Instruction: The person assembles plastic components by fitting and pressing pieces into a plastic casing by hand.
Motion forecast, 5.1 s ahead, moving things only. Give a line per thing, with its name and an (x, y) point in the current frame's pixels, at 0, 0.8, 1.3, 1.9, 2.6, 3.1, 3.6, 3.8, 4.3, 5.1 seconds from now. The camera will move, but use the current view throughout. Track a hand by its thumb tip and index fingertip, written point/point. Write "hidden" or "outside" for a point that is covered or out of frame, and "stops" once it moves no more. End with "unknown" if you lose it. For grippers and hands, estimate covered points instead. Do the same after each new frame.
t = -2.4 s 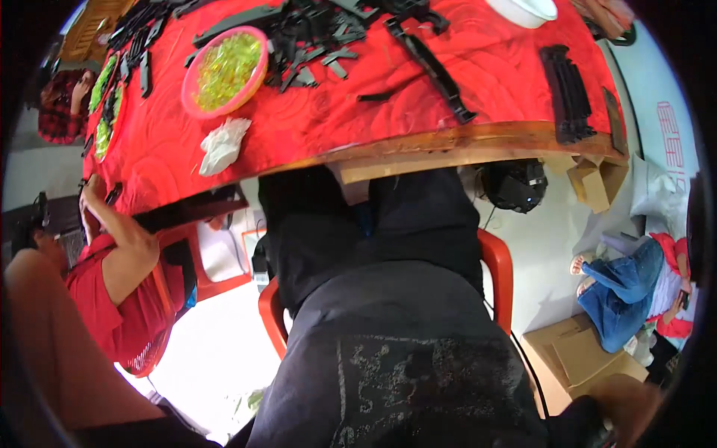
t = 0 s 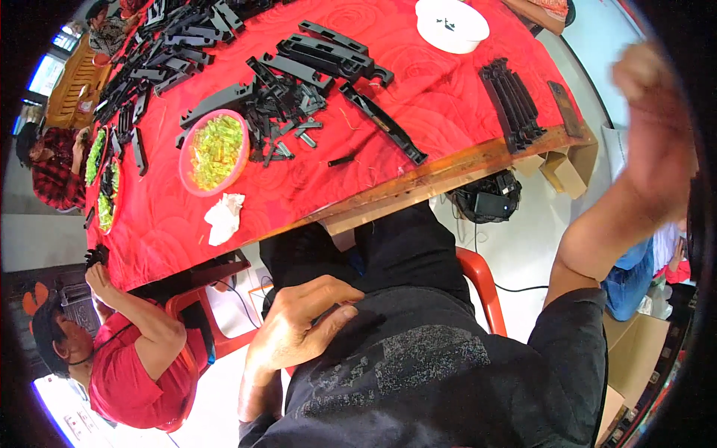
long black plastic casing: (383, 123) (377, 114) (390, 123) (390, 130) (402, 128) (403, 141) (409, 135) (405, 140) (411, 148) (392, 161)
small black plastic strip: (341, 160) (341, 160) (341, 160) (341, 160) (341, 160) (341, 160) (341, 160) (341, 160) (341, 163) (365, 169)
left hand: (352, 312)/(356, 299) (346, 279)/(350, 271) (354, 227)/(357, 217) (314, 197)/(314, 176) unknown

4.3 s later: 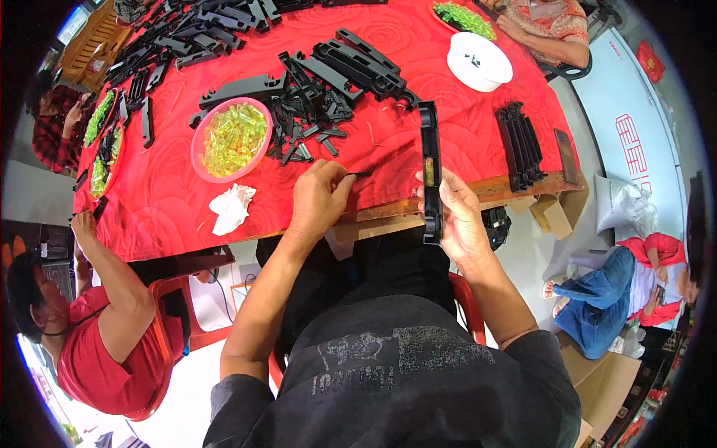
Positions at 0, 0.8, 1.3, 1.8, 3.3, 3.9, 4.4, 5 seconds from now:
long black plastic casing: (431, 172) (414, 181) (415, 187) (418, 189) (432, 183) (438, 179) (437, 176) (445, 174)
small black plastic strip: (361, 175) (390, 184) (411, 180) (411, 184) (434, 198) (441, 197) (439, 190) (446, 182)
left hand: (350, 178)/(344, 173) (371, 176)/(369, 177) (404, 173)/(390, 170) (399, 172)/(393, 170) (418, 190)/(406, 184) (422, 184)/(416, 184) (413, 178)/(408, 176) (367, 176)/(362, 165)
right hand: (443, 182)/(428, 169) (437, 189)/(412, 176) (433, 192)/(411, 180) (441, 189)/(413, 183) (461, 223)/(433, 179) (463, 212)/(437, 170) (455, 199)/(441, 187) (458, 192)/(447, 186)

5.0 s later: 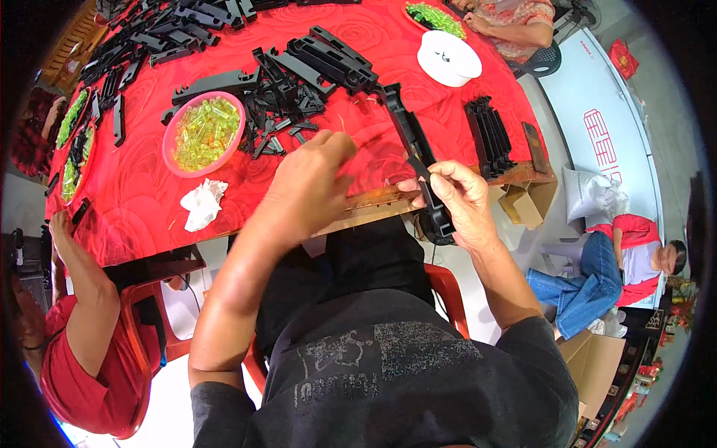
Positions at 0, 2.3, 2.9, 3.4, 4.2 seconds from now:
long black plastic casing: (419, 160) (410, 167) (416, 170) (416, 172) (421, 178)
small black plastic strip: (420, 169) (413, 182) (418, 184) (420, 181) (423, 186)
left hand: (342, 164)/(337, 153) (395, 161)/(392, 158) (395, 169)/(392, 166) (401, 158)/(391, 158) (405, 167)/(393, 168)
right hand: (432, 177)/(421, 172) (421, 201)/(423, 153) (423, 202)/(426, 154) stops

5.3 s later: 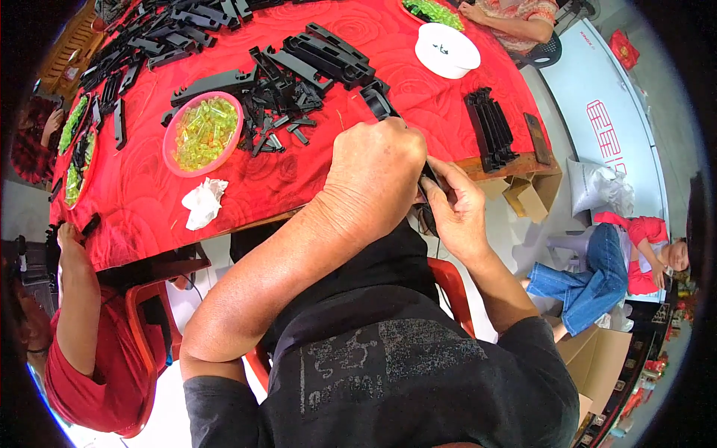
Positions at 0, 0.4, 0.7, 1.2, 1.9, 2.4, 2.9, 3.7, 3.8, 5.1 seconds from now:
long black plastic casing: (426, 168) (411, 159) (406, 157) (404, 150) (402, 148) (403, 147) (419, 175) (433, 172) (434, 172) (445, 167)
small black plastic strip: (427, 172) (415, 168) (409, 166) hidden hidden hidden hidden (430, 181) (431, 181) (442, 174)
left hand: (405, 160)/(398, 159) (396, 153)/(388, 153) (393, 153)/(381, 148) (409, 160)/(391, 153) (394, 149)/(403, 150) (397, 150)/(398, 156) (415, 180)/(409, 179) (415, 239)/(423, 198) (415, 240)/(423, 199) (425, 247)/(435, 177)
right hand: (425, 183)/(421, 159) (420, 180)/(421, 158) (420, 178)/(420, 155) (421, 175)/(422, 149) (413, 177)/(418, 151) (405, 182)/(414, 149) (437, 141)/(415, 130) (458, 143)/(432, 126) (459, 143)/(434, 126) (470, 145)/(436, 123)

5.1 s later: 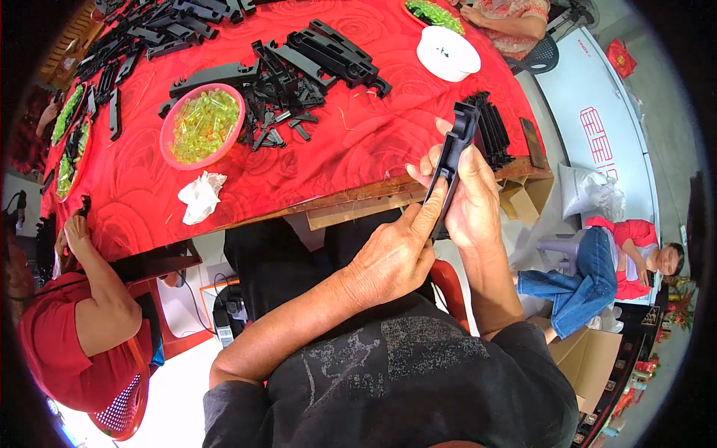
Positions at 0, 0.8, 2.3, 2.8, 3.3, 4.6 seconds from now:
long black plastic casing: (448, 168) (441, 161) (434, 173) (437, 177) (439, 181) (434, 191)
small black plastic strip: (445, 175) (438, 168) hidden hidden (434, 189) (429, 199)
left hand: (425, 246)/(437, 177) (417, 238)/(432, 170) (410, 244)/(427, 176) (409, 245)/(429, 180) (414, 223)/(416, 196) (422, 215)/(422, 223)
right hand: (474, 147)/(439, 124) (469, 137)/(429, 120) (458, 152)/(422, 137) (459, 155)/(427, 139) (469, 151)/(432, 133) (464, 166)/(429, 143)

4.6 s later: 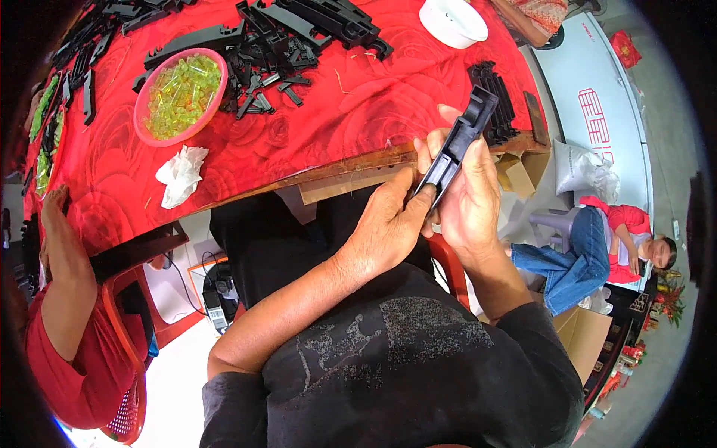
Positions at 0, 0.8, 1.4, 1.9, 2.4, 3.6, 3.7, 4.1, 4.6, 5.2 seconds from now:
long black plastic casing: (447, 164) (450, 173) (448, 173) (442, 169) (444, 167) (424, 142) (421, 141) (412, 135) (389, 130) (380, 128)
left hand: (431, 189)/(430, 198) (435, 187)/(438, 221) (436, 186)/(438, 223) (434, 179)/(443, 187) (435, 176)/(448, 178) (424, 149)/(443, 172) (421, 149)/(437, 172) (409, 143)/(413, 164) (386, 135)/(399, 154) (377, 133)/(393, 153)
right hand: (485, 140)/(443, 111) (489, 164)/(432, 152) (490, 158)/(436, 160) (478, 159)/(420, 160) (479, 158)/(415, 157) (417, 176)/(445, 127) (416, 169)/(447, 125) (399, 168)/(409, 147) (393, 168)/(399, 133) (384, 167)/(396, 131)

